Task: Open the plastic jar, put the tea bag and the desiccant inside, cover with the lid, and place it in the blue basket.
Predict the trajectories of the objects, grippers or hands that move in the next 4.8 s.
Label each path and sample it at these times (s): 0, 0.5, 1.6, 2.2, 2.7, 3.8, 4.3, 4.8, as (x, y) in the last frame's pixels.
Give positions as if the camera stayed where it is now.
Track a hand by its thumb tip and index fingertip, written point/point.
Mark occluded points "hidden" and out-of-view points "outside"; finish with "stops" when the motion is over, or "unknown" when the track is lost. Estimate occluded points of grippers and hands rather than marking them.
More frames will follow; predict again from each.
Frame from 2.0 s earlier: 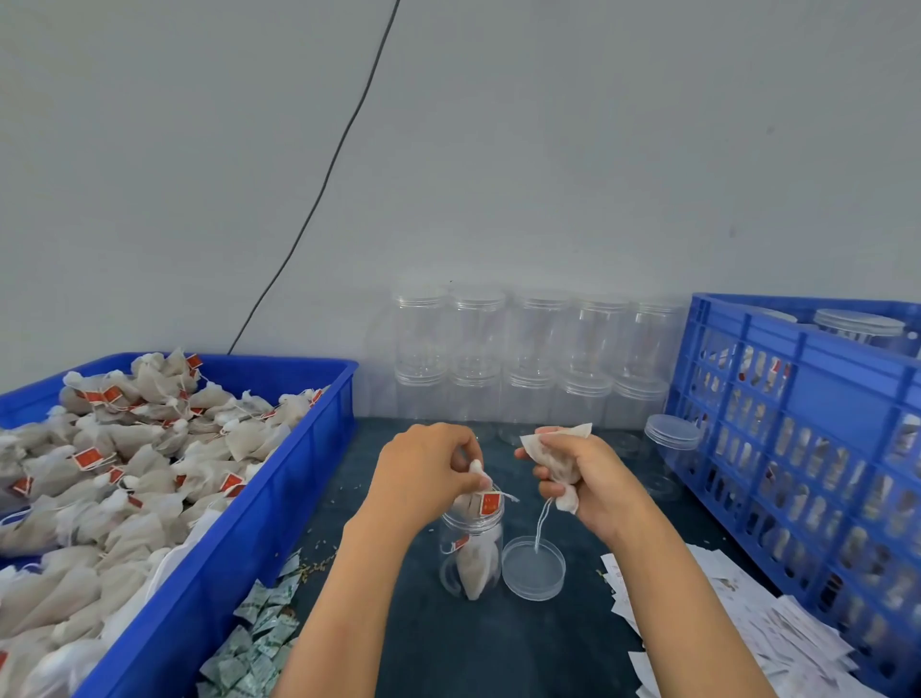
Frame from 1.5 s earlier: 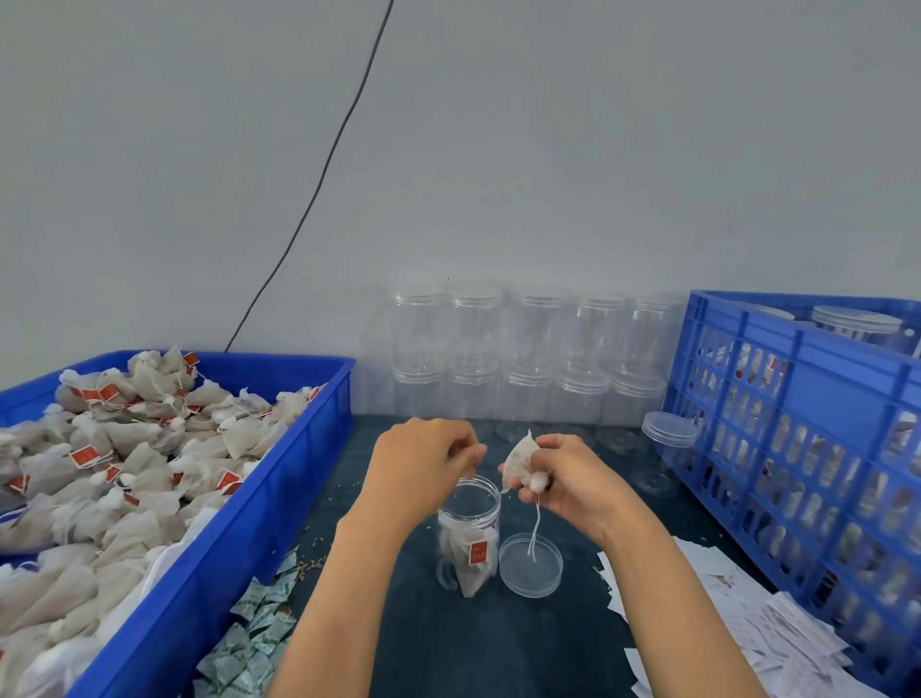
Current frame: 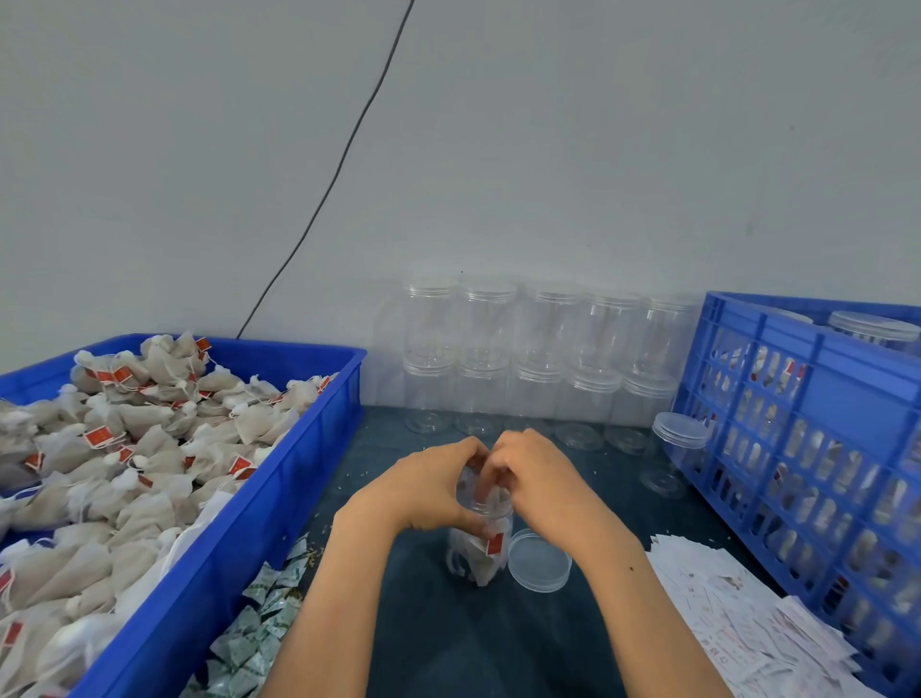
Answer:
clear plastic jar: (479, 530) (480, 532) (477, 534) (474, 555) stops
white tea bag with red tag: (479, 545) (480, 548) (479, 555) (478, 577) stops
white tea bag with string: (484, 499) (486, 508) (477, 511) (474, 534) (482, 544) stops
green and white desiccant packet: hidden hidden hidden hidden hidden (334, 530) (483, 517) (487, 525)
left hand: (498, 533)/(494, 471) (492, 536)/(488, 480) (502, 545)/(471, 469) (504, 564)/(454, 491) (273, 587)/(293, 549) (311, 509)/(329, 505) (484, 487)/(477, 490) (476, 490)/(472, 490)
right hand: (495, 474)/(469, 484) (483, 463)/(475, 465) (518, 494)/(479, 503) (546, 552)/(510, 517) (557, 571)/(517, 532) (568, 574)/(529, 536) (573, 572)/(539, 531) (583, 568)/(549, 528)

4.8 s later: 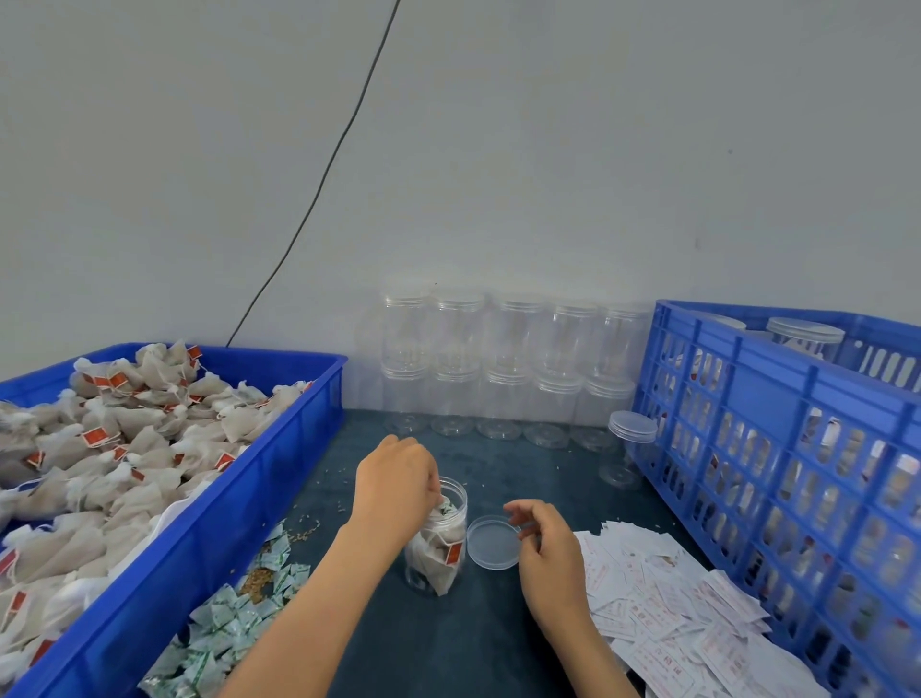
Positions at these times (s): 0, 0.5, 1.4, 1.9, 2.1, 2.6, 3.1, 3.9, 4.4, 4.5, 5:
green and white desiccant packet: (445, 508) (438, 504) (446, 507) (449, 500) (450, 498) (455, 504) (454, 503) (449, 501) (446, 498) (445, 496) (436, 490)
white paper slip with red print: hidden hidden (602, 534) (460, 510) (455, 517) (459, 522) (453, 525) (453, 518) (447, 513) (449, 517) (450, 509)
left hand: (437, 479)/(434, 479) (435, 465)/(421, 463) (465, 580)/(439, 514) (465, 576)/(446, 506) (466, 575)/(448, 508) (470, 575)/(451, 508) (470, 573)/(449, 506) (468, 571)/(443, 505) (469, 568)/(441, 507) (467, 570)/(438, 506) (457, 563)/(430, 503)
right hand: (532, 547)/(502, 511) (559, 556)/(581, 526) (608, 521)/(599, 537) (480, 505)/(487, 496) (467, 518)/(465, 517) (492, 538)/(466, 527) (498, 537)/(461, 539) (485, 568)/(449, 547) (482, 556)/(440, 531) (498, 543)/(455, 504) (460, 558)/(502, 488)

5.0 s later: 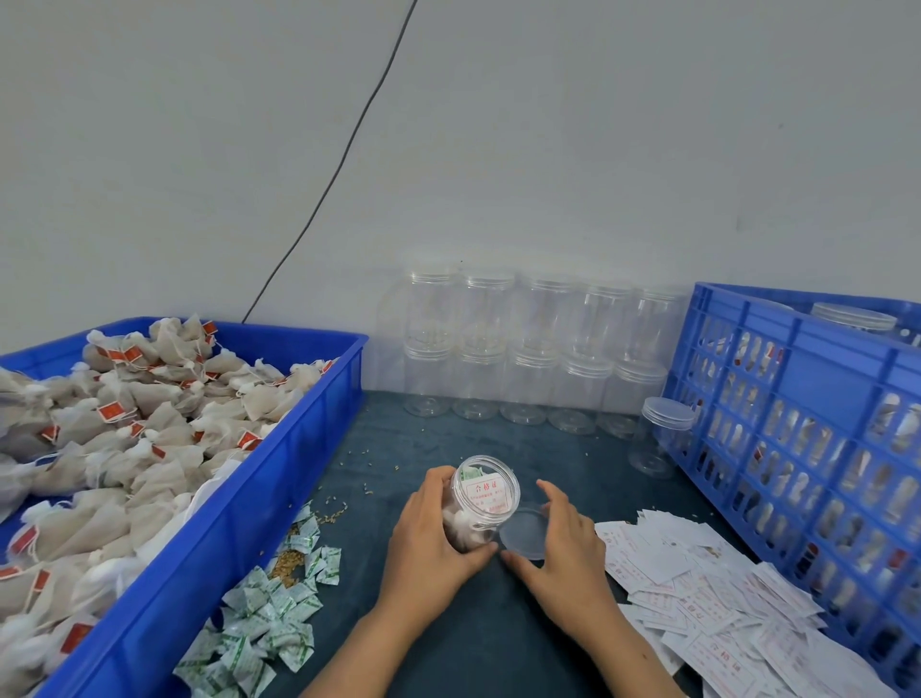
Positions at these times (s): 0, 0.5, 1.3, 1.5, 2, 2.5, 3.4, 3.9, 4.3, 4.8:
clear plastic jar: (478, 507) (480, 507) (495, 526) (501, 521) (498, 528) (494, 528) (588, 436) outside outside outside
clear plastic lid: (525, 533) (536, 495) (529, 500) (542, 500) (538, 514) (530, 510) (666, 394) outside outside hidden
left hand: (496, 549)/(467, 487) (471, 543)/(469, 481) (513, 579)/(502, 495) (514, 569)/(505, 484) (504, 570)/(507, 490) (501, 579)/(499, 492) (607, 495)/(576, 401) outside outside outside
right hand: (497, 544)/(539, 473) (510, 532)/(547, 446) (508, 532)/(520, 467) (511, 507)/(538, 467) (513, 518)/(518, 464) (516, 510)/(512, 466) (594, 397)/(605, 363) outside outside outside

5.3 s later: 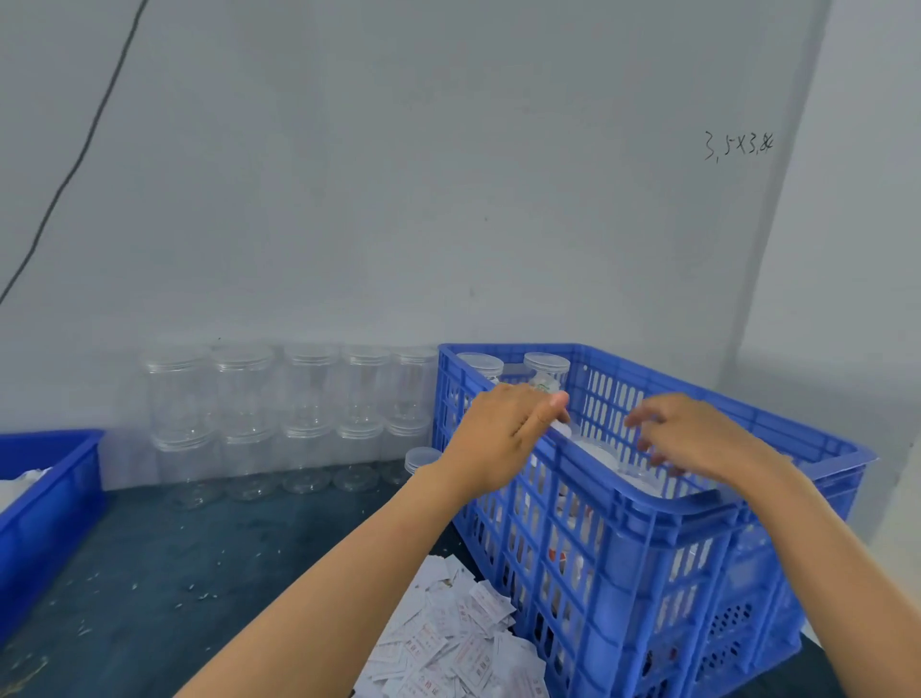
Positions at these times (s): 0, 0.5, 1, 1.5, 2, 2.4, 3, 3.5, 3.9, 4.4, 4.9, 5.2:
clear plastic jar: (419, 487) (419, 487) (419, 487) (419, 483) (293, 515) (223, 602) (260, 608) (251, 619) (248, 621) (249, 619) (168, 581) (194, 600)
clear plastic lid: (422, 459) (422, 459) (422, 459) (421, 459) (305, 484) (248, 559) (289, 584) (277, 597) (277, 597) (277, 593) (280, 585) (284, 610)
left hand: (557, 390)/(569, 424) (378, 416)/(405, 442) (370, 464)/(396, 477) (416, 515)/(410, 465) (310, 543)/(281, 480) (249, 636)/(218, 554) (262, 659)/(259, 574) (255, 662)/(255, 578) (253, 664)/(250, 580) (256, 663)/(248, 578) (209, 608)/(181, 568) (224, 629)/(203, 595)
right hand: (649, 427)/(619, 425) (439, 431)/(414, 426) (437, 491)/(447, 471) (414, 499)/(438, 464) (290, 534)/(321, 492) (216, 578)/(254, 562) (268, 573)/(269, 565) (257, 572)/(283, 534) (259, 582)/(292, 532) (258, 600)/(270, 549) (259, 602)/(268, 541) (254, 633)/(291, 594)

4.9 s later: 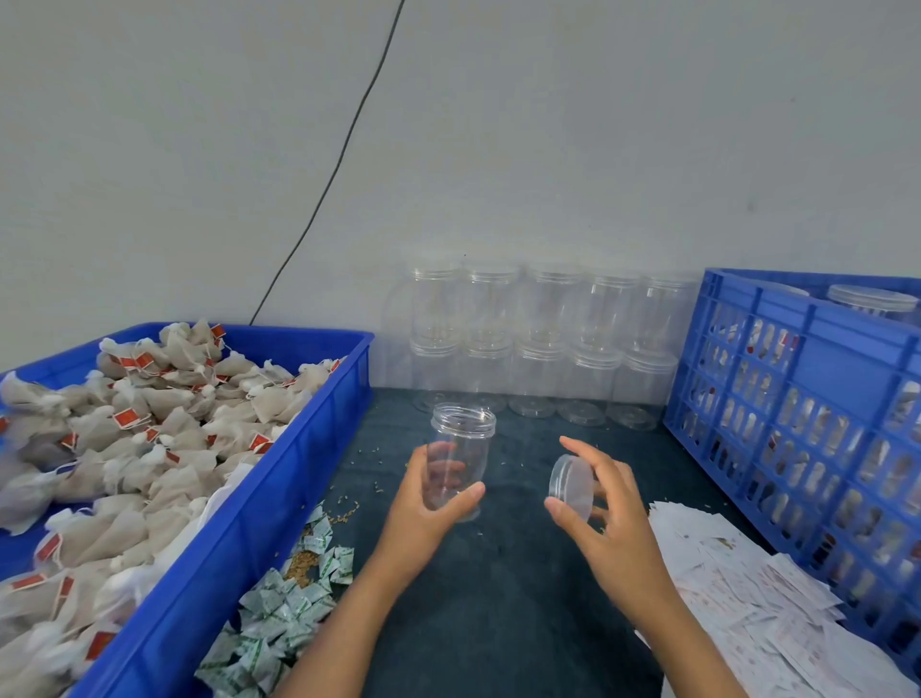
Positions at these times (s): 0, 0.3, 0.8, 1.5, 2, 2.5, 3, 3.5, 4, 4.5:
clear plastic jar: (456, 462) (472, 486) (480, 508) stops
clear plastic lid: (571, 489) (561, 518) (542, 535) stops
bunch of white tea bags: hidden hidden hidden hidden hidden hidden hidden (170, 443) (120, 422) (142, 431)
left hand: (493, 496)/(462, 453) (499, 520)/(476, 484) (498, 553)/(477, 492) (459, 431)/(434, 382) (197, 464)/(206, 436) (228, 489)/(196, 456) (216, 511)/(228, 482) (170, 410)/(173, 423) (108, 377)/(117, 414) (152, 407)/(140, 418)
right hand: (543, 502)/(557, 443) (527, 532)/(566, 504) (515, 554)/(546, 513) (536, 521)/(542, 494) (560, 466)/(542, 442) (383, 395)/(356, 378) (228, 452)/(217, 440) (236, 439)/(227, 414) (222, 482)/(223, 455) (222, 453)/(225, 434)

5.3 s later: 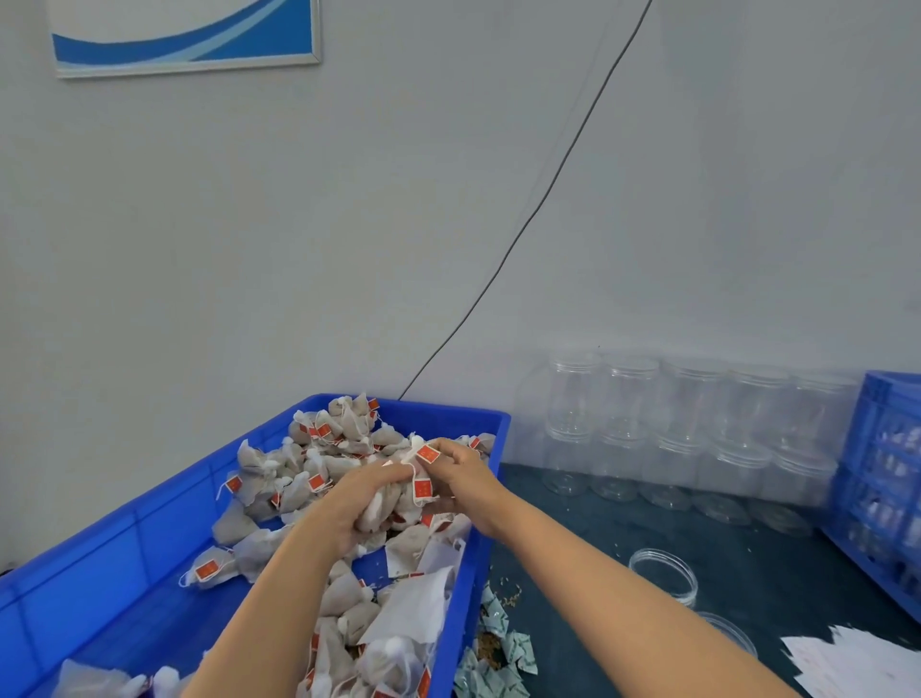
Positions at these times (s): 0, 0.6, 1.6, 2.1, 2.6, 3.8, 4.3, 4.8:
bunch of white tea bags: (394, 489) (554, 482) (611, 510) (628, 524) (634, 515) (603, 519) (602, 518) (596, 513)
white tea bag with red tag: hidden (651, 483) (666, 578) (662, 630) stops
white tea bag with red tag: hidden hidden hidden hidden (669, 519) (657, 572) (661, 590) (656, 608)
left hand: (414, 466)/(411, 471) (564, 461)/(561, 467) (609, 492)/(599, 487) (632, 510)/(621, 501) (639, 484)/(642, 494) (621, 488)/(621, 503) (619, 487)/(619, 501) (610, 482)/(608, 493)
right hand: (414, 450)/(405, 453) (619, 454)/(628, 463) (674, 570)/(643, 571) (658, 575)/(666, 603) (645, 505)/(640, 469) (658, 562)/(647, 555) (668, 554)/(639, 554) (658, 570)/(626, 573)

